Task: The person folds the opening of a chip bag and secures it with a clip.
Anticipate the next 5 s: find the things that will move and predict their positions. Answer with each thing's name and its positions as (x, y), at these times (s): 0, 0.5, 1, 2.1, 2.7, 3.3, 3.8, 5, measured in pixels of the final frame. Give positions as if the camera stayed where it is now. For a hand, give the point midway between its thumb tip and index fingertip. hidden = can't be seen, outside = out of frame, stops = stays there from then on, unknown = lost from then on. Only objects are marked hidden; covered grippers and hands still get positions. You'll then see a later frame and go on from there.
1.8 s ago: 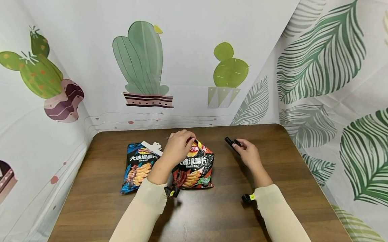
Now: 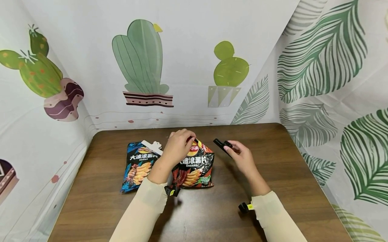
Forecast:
black bag clip: (223, 147) (220, 148) (219, 152) (218, 154) (218, 154) (218, 154) stops
right hand: (227, 146) (225, 147) (224, 149) (224, 150) (223, 151) (222, 150) (221, 152) (219, 150)

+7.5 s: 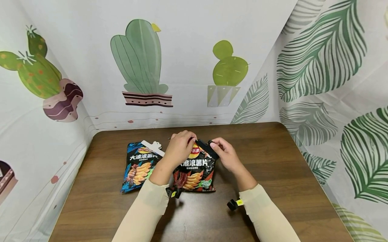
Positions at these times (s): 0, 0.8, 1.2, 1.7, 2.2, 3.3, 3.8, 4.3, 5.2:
left hand: (197, 140) (199, 138) (199, 139) (197, 138) (194, 137) (180, 132) (177, 136) (180, 143) (184, 152)

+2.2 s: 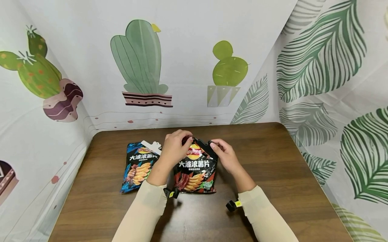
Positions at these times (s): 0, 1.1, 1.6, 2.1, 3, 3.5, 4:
left hand: (193, 137) (180, 132) (177, 137) (180, 143) (184, 152) (184, 154) (183, 155)

